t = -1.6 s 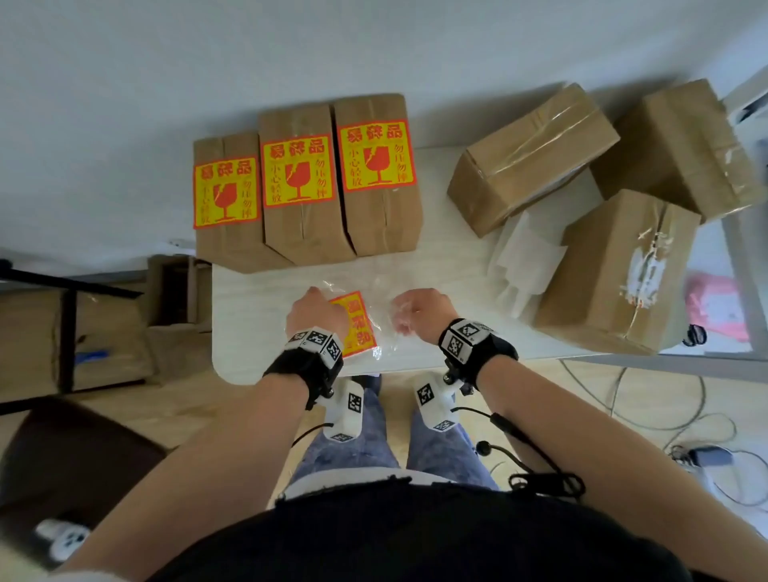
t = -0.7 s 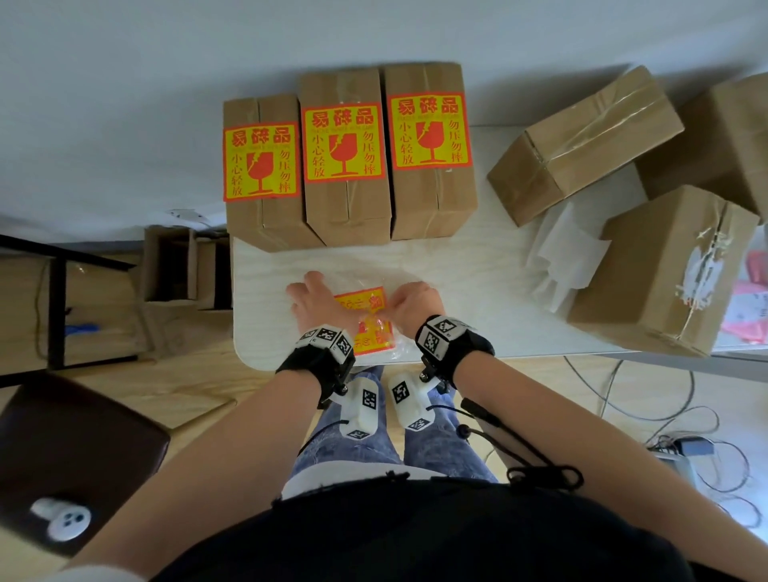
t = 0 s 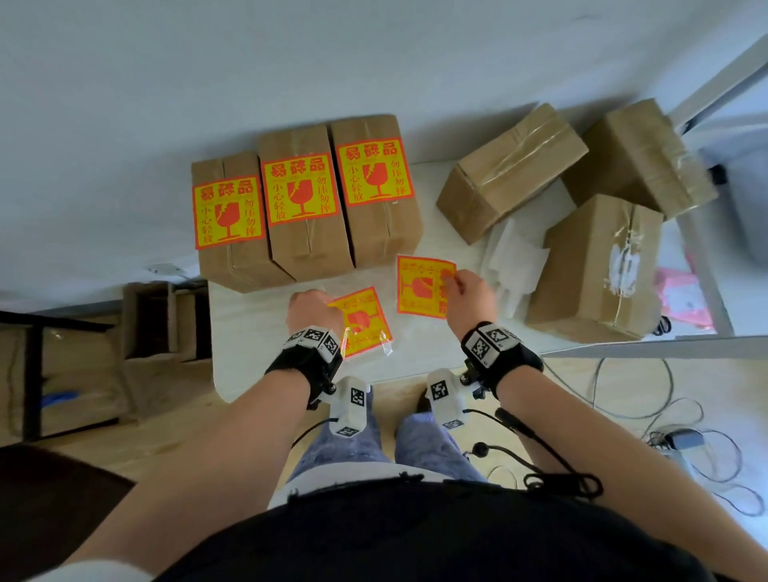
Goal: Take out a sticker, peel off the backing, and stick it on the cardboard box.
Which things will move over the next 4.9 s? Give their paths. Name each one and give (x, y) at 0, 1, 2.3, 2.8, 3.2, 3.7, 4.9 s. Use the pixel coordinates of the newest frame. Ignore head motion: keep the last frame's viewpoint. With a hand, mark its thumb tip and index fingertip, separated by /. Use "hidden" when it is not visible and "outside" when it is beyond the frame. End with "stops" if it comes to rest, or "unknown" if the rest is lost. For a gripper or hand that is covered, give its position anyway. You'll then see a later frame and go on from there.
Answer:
yellow and red fragile sticker: (426, 287) (552, 278) (581, 285) (615, 259) (653, 262) (650, 260) (635, 259)
clear plastic bag of stickers: (361, 322) (335, 309) stops
white sticker backing paper: hidden hidden (559, 282) (557, 250) (483, 270) (524, 270) hidden
left hand: (328, 310)/(332, 299) (548, 251)/(546, 239) (603, 222)/(598, 237) (553, 222)/(555, 237) (493, 220)/(493, 230) (551, 235)/(543, 238) (615, 242)/(604, 232)
right hand: (448, 276)/(445, 293) (570, 241)/(568, 235) (609, 234)/(590, 227) (665, 244)/(642, 244) (716, 264)/(696, 258) (705, 254)/(686, 252) (679, 268)/(666, 282)

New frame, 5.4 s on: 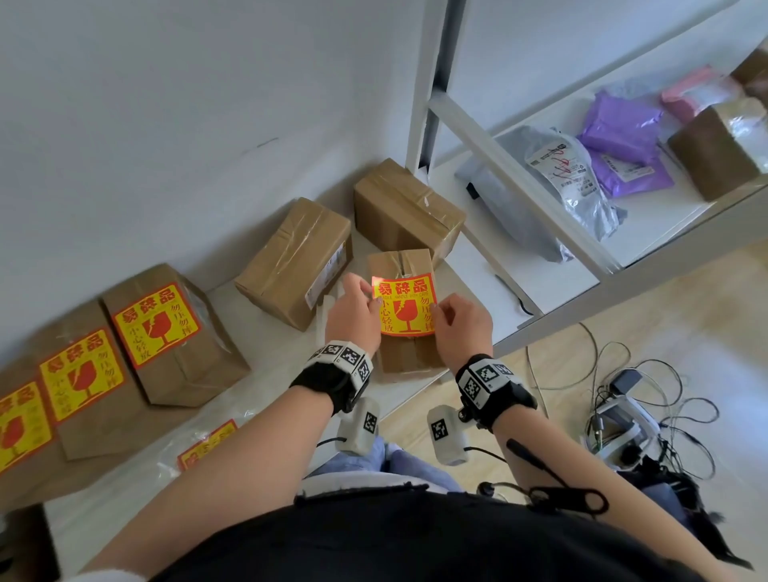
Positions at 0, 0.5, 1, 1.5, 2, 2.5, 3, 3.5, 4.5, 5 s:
yellow and red fragile sticker: (403, 305) (405, 306) (402, 308) (405, 308) (409, 308) (402, 306) (408, 313) (348, 299) (201, 276) (230, 264)
left hand: (375, 292)/(366, 293) (381, 297)/(374, 297) (375, 299)/(371, 299) (377, 303)/(378, 294) (405, 289)/(396, 263) (399, 305)/(371, 273) (391, 304)/(370, 297) (312, 300)/(290, 317) (202, 284)/(134, 274) (226, 273)/(170, 261)
right hand: (438, 302)/(438, 315) (438, 304)/(441, 317) (433, 305)/(437, 317) (431, 300)/(438, 313) (411, 292)/(421, 261) (412, 296)/(424, 265) (434, 290)/(441, 282) (389, 263)/(383, 264) (239, 263)/(233, 251) (268, 247)/(261, 239)

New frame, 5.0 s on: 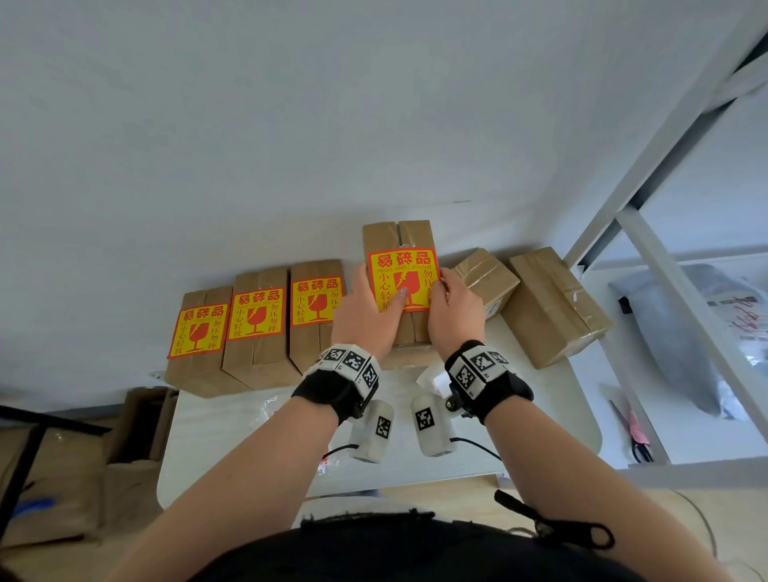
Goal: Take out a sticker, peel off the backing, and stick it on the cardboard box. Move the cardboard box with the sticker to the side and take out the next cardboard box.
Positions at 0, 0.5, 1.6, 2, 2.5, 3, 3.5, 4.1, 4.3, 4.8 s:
taped cardboard box: (485, 281) (485, 281) (485, 281) (474, 283) (487, 288) (526, 374) (495, 381) (467, 383) stops
yellow and red fragile sticker: (403, 280) (377, 284) (371, 300) stops
clear plastic bag of stickers: (322, 462) (322, 462) (322, 462) (322, 462) (322, 462) (322, 462) (322, 462) (322, 462) (297, 440) (296, 443)
left hand: (402, 285)/(366, 260) (377, 290)/(338, 267) (415, 285)/(397, 251) (463, 335)/(444, 285) (489, 328)/(452, 285) (534, 431)/(491, 374) (512, 440)/(471, 383) (367, 396)/(358, 394) (306, 428)/(284, 415) (288, 438)/(257, 427)
right hand: (439, 278)/(433, 270) (404, 284)/(399, 276) (433, 284)/(432, 273) (486, 320)/(493, 284) (501, 297)/(523, 282) (534, 381)/(559, 365) (502, 410)/(522, 379) (413, 369)/(423, 340) (361, 399)/(360, 387) (373, 433)/(393, 409)

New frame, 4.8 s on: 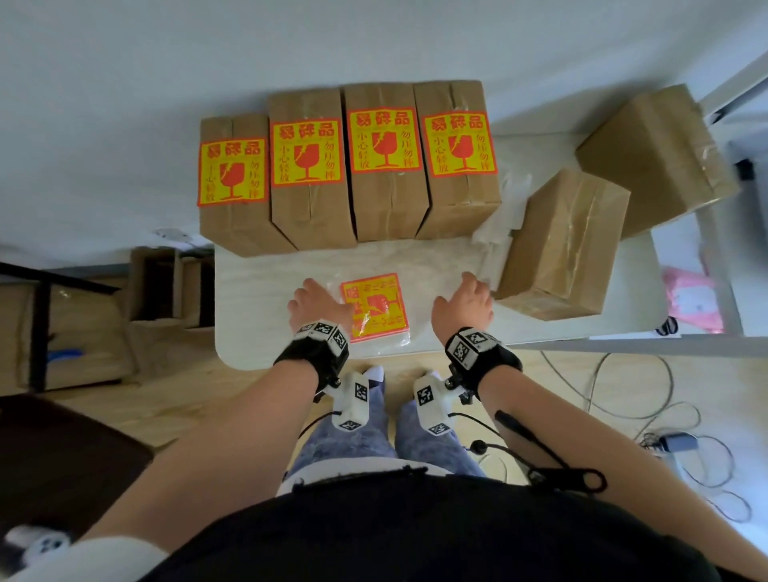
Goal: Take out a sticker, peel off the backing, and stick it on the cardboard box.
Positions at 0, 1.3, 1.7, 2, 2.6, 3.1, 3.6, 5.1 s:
yellow and red fragile sticker: (373, 307) (465, 269) (493, 233) (545, 214) (595, 213) (623, 229) (619, 259) (693, 234)
clear plastic bag of stickers: (372, 308) (376, 291) (395, 316) (416, 344) stops
white sticker backing paper: hidden hidden hidden hidden hidden hidden (607, 255) (531, 224)
left hand: (350, 303)/(312, 291) (351, 283)/(335, 272) (408, 241)/(391, 238) (492, 202)/(494, 215) (599, 212)/(598, 219) (635, 206)/(635, 222) (641, 207)/(640, 227) (534, 195)/(524, 212)
right hand: (445, 300)/(464, 277) (482, 273)/(483, 294) (521, 236)/(523, 241) (573, 224)/(583, 230) (612, 218)/(602, 204) (646, 210)/(628, 207) (655, 213)/(631, 222) (753, 226)/(736, 226)

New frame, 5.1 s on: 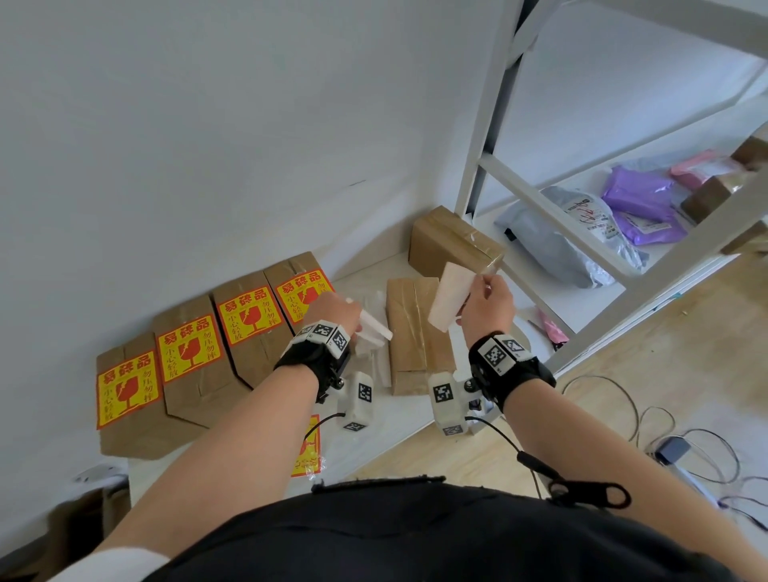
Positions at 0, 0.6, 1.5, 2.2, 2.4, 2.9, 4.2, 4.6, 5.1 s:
yellow and red fragile sticker: (451, 295) (443, 285) (417, 311) (419, 316) stops
white sticker backing paper: (373, 328) (376, 308) (382, 275) stops
left hand: (356, 310)/(357, 323) (438, 295)/(434, 285) (405, 306)/(401, 314) (398, 310)/(388, 308) (395, 312)/(386, 310) (392, 311)/(384, 309) (409, 313)/(390, 322) (410, 321)/(387, 336) (395, 320)/(390, 340)
right hand: (481, 277)/(469, 281) (449, 261)/(436, 281) (449, 310)/(447, 318) (451, 313)/(451, 322) (448, 312)/(448, 322) (445, 315)/(445, 323) (436, 312)/(451, 336) (423, 314)/(444, 336) (439, 317)/(442, 344)

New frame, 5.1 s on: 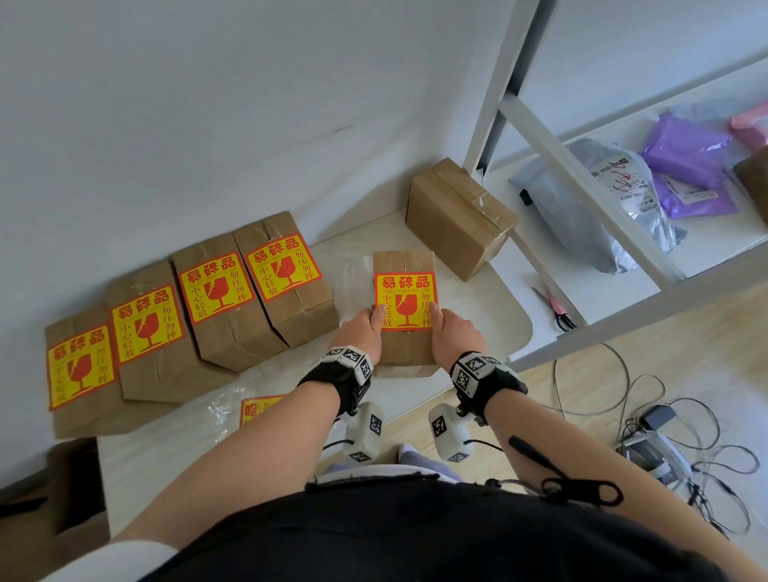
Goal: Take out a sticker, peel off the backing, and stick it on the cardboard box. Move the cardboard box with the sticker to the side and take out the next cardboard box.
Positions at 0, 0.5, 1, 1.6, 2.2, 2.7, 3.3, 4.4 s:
taped cardboard box: (406, 312) (415, 294) (424, 246) (400, 246) (410, 243) (392, 236) (340, 251) (334, 229)
yellow and red fragile sticker: (406, 301) (415, 286) (424, 238) (404, 239) (419, 236) (401, 227) (337, 243) (333, 236)
pile of white backing papers: (353, 286) (353, 286) (353, 286) (353, 286) (372, 300) (373, 349) (351, 360) (366, 367)
left hand: (381, 302)/(377, 321) (389, 277)/(394, 321) (419, 268)/(418, 266) (372, 286)/(360, 253) (372, 306)/(385, 290) (357, 342)/(374, 343) (327, 357)/(340, 359) (390, 250)/(386, 222)
right hand: (432, 302)/(434, 329) (445, 287)/(445, 298) (454, 246)/(450, 250) (412, 247)/(436, 221) (408, 277)/(434, 228) (389, 272)/(415, 223) (330, 268)/(351, 236) (454, 238)/(484, 207)

